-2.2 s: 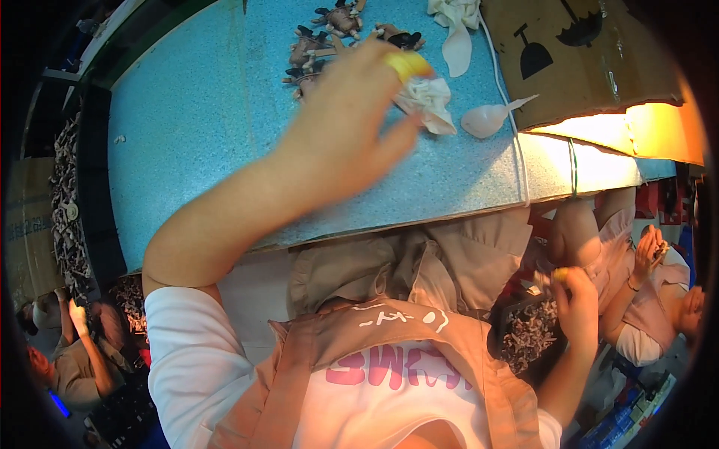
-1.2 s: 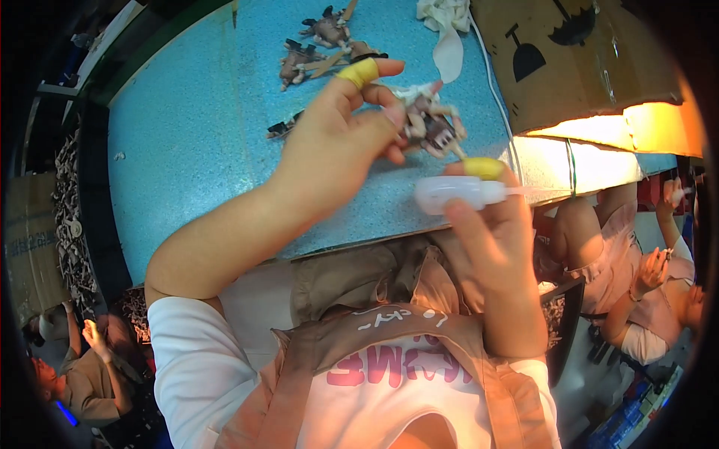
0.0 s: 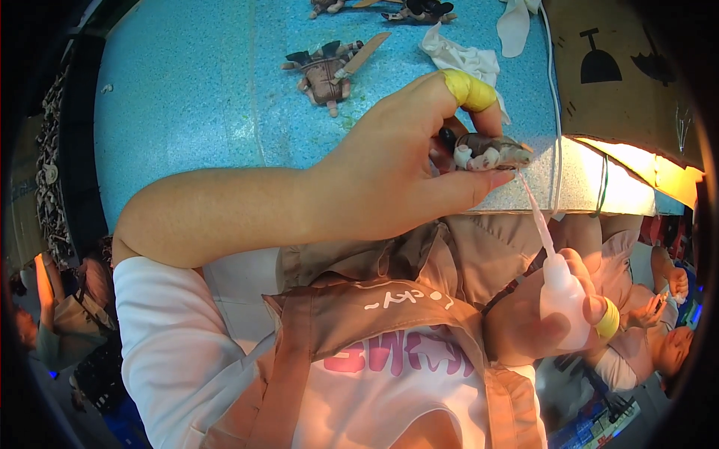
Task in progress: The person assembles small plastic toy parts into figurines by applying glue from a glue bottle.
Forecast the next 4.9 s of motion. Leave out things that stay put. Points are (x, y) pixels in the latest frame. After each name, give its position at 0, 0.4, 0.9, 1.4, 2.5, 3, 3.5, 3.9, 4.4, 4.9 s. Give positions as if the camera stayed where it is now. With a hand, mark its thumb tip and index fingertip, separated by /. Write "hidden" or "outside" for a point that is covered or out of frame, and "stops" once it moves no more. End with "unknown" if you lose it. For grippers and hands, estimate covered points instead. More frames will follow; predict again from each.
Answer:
translucent glue bottle: (562, 297) (553, 300) (556, 302) (562, 297) (576, 172) (549, 128) stops
brown toy figurine with sword: (485, 152) (487, 155) (490, 155) (484, 151) (470, 148) (454, 144) (483, 168) (501, 186) (513, 184) (507, 190)
left hand: (494, 187)/(487, 129) (495, 193)/(488, 130) (496, 191)/(490, 132) (469, 175)/(483, 121) (474, 182)/(477, 126) (450, 172)/(457, 118) (473, 196)/(488, 143) (477, 210)/(495, 165) (501, 205)/(519, 167) (490, 217)/(520, 179)
right hand: (547, 308)/(579, 295) (543, 318)/(572, 306) (539, 328)/(569, 302) (548, 337)/(578, 309) (549, 178)/(566, 156) (611, 140)/(622, 138) (631, 147)/(634, 137) (522, 212)/(561, 194) (529, 212)/(560, 198) (511, 220)/(535, 213)

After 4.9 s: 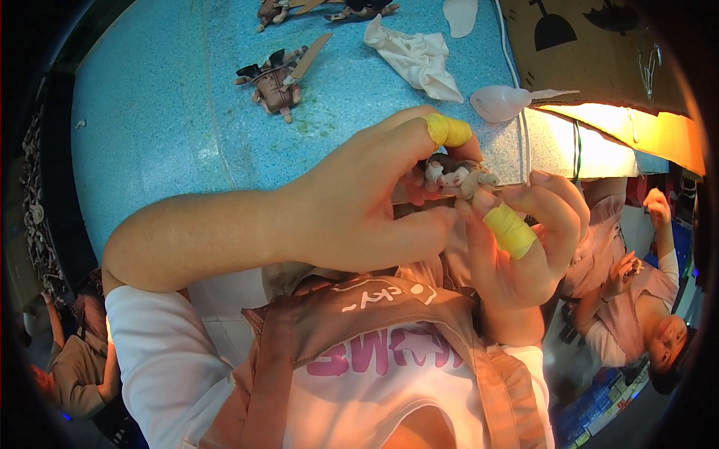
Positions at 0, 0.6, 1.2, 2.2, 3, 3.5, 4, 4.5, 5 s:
crumpled white tissue: (416, 58) (416, 58) (416, 58) (416, 58) (416, 58) (425, 153) (426, 258) (446, 215) (433, 178)
brown toy figurine with sword: (455, 177) (439, 202) (451, 177) (461, 190) (444, 187) (417, 168) (414, 148) (422, 188) (428, 207)
left hand: (440, 207)/(468, 165) (412, 212)/(458, 178) (443, 215)/(457, 145) (433, 230)/(463, 150) (422, 238)/(479, 126) (406, 219)/(464, 56) (400, 192)/(448, 62) (405, 224)/(471, 136) (412, 243)/(481, 131)
right hand: (466, 206)/(485, 199) (453, 213)/(469, 200) (451, 218)/(497, 168) (421, 241)/(487, 163) (456, 166)/(463, 132) (394, 170)/(409, 145) (423, 257)/(423, 236) (469, 228)/(457, 197) (425, 204)/(457, 133)

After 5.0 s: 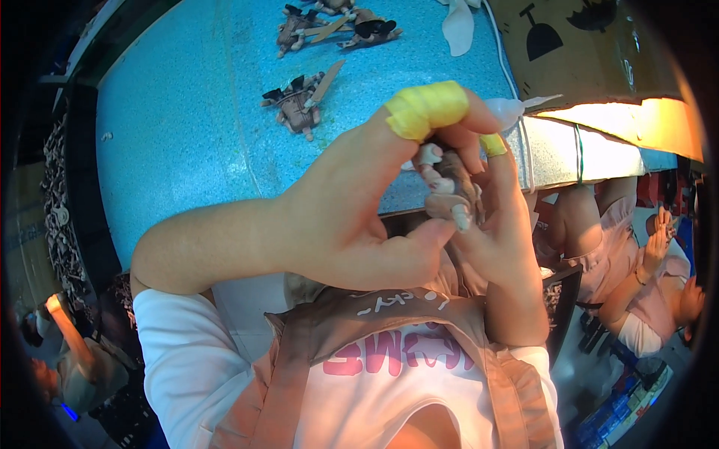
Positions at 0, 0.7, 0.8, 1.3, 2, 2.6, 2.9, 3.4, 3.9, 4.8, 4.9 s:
translucent glue bottle: (506, 112) (506, 112) (506, 112) (506, 112) (553, 191) (569, 245) (551, 288) (528, 288) (528, 282) (527, 278) (524, 276)
crumpled white tissue: (467, 174) (470, 151) stops
brown toy figurine with sword: (447, 183) (533, 275) (546, 318) hidden hidden hidden hidden hidden hidden hidden hidden
brown toy figurine with sword: (297, 108) (297, 108) (302, 106) (322, 102) (442, 137) (439, 146) (436, 148) (440, 161) (439, 161) (435, 154) (435, 154)
left hand: (436, 222)/(480, 112) (406, 179)/(443, 138) (373, 166)/(440, 136) (318, 116)/(345, 80) (452, 123)/(470, 134) (460, 166)/(468, 147) (458, 187)/(468, 138) (459, 187)/(465, 139) (457, 186)/(466, 137) (457, 184)/(456, 135) (456, 183)/(454, 134)
right hand: (444, 204)/(465, 136) (552, 299)/(554, 291) (558, 330)/(563, 332) (513, 210)/(537, 178) (551, 208)/(567, 161) (583, 273)/(590, 223) (545, 331)/(570, 298) (515, 312)/(546, 303) (521, 303)/(534, 309) (522, 307)/(546, 291) (516, 304)/(540, 289)

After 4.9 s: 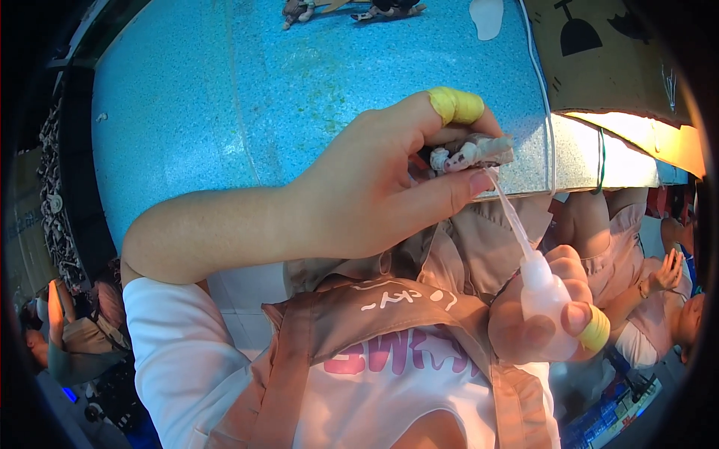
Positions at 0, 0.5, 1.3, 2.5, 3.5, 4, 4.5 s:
translucent glue bottle: (545, 301) (543, 133) (526, 98) stops
brown toy figurine with sword: (467, 154) (455, 162) (443, 159) (474, 191) (470, 204) (511, 176) (526, 186)
left hand: (485, 187)/(487, 130) (461, 191)/(479, 129) (439, 187)/(461, 143) (468, 218)/(488, 168) (457, 224)/(494, 185) (503, 192)/(507, 152) (529, 233)/(530, 137)
right hand: (530, 326)/(556, 313) (529, 149)/(540, 130) (604, 69)/(604, 70) (504, 217)/(533, 207) (492, 221)/(507, 208) (494, 224)/(534, 173) (497, 242)/(549, 151)

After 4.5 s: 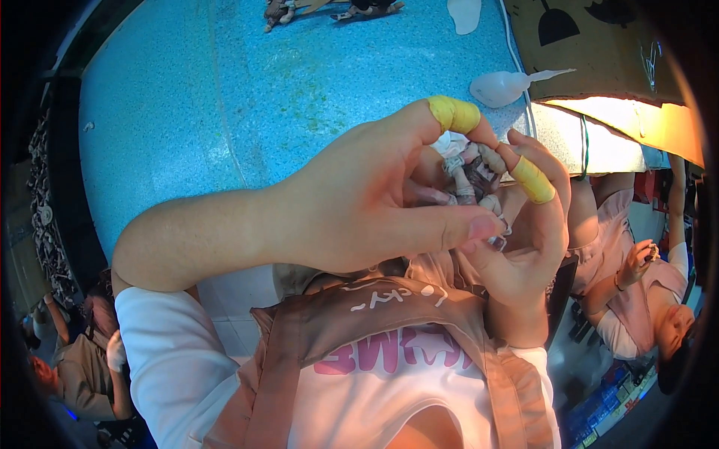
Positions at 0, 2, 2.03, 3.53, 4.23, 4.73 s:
translucent glue bottle: (500, 88) (500, 88) (500, 88) (500, 88) (514, 132) (513, 275)
brown toy figurine with sword: (477, 182) (419, 210) (419, 213) hidden hidden hidden
brown toy figurine with sword: (371, 8) (371, 8) (371, 8) (371, 8) (416, 50) (414, 118)
left hand: (475, 231)/(484, 131) (399, 237)/(468, 137) (398, 236)/(471, 140) (360, 18)/outside (379, 38)/(422, 36) (414, 151)/(416, 93)
right hand: (450, 237)/(506, 144) (423, 222)/(449, 194) (423, 224)/(449, 196) (555, 305)/(568, 280) (490, 138)/(515, 114) (503, 293)/(558, 240)

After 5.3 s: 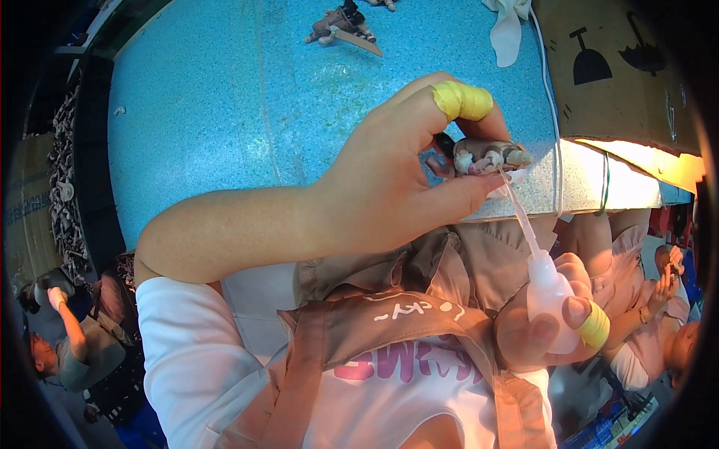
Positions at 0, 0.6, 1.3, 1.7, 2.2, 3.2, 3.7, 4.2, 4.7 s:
translucent glue bottle: (550, 301) (566, 298) (554, 289) (547, 138) (536, 126) stops
brown toy figurine with sword: (485, 157) (482, 153) (481, 154) (468, 142) (441, 133) (497, 197) (495, 199) (497, 207) (494, 217)
left hand: (469, 180)/(488, 128) (465, 175)/(484, 124) (469, 182)/(478, 124) (462, 176)/(470, 115) (438, 154)/(450, 113) (477, 222)/(487, 181) (477, 222)/(494, 178) (474, 230)/(508, 187) (469, 225)/(513, 198)
right hand: (530, 333)/(556, 306) (558, 325)/(587, 303) (514, 313)/(544, 284) (521, 154)/(542, 135) (608, 125)/(623, 120) (520, 225)/(551, 213) (514, 223)/(547, 210) (503, 236)/(518, 222) (508, 230)/(523, 219)

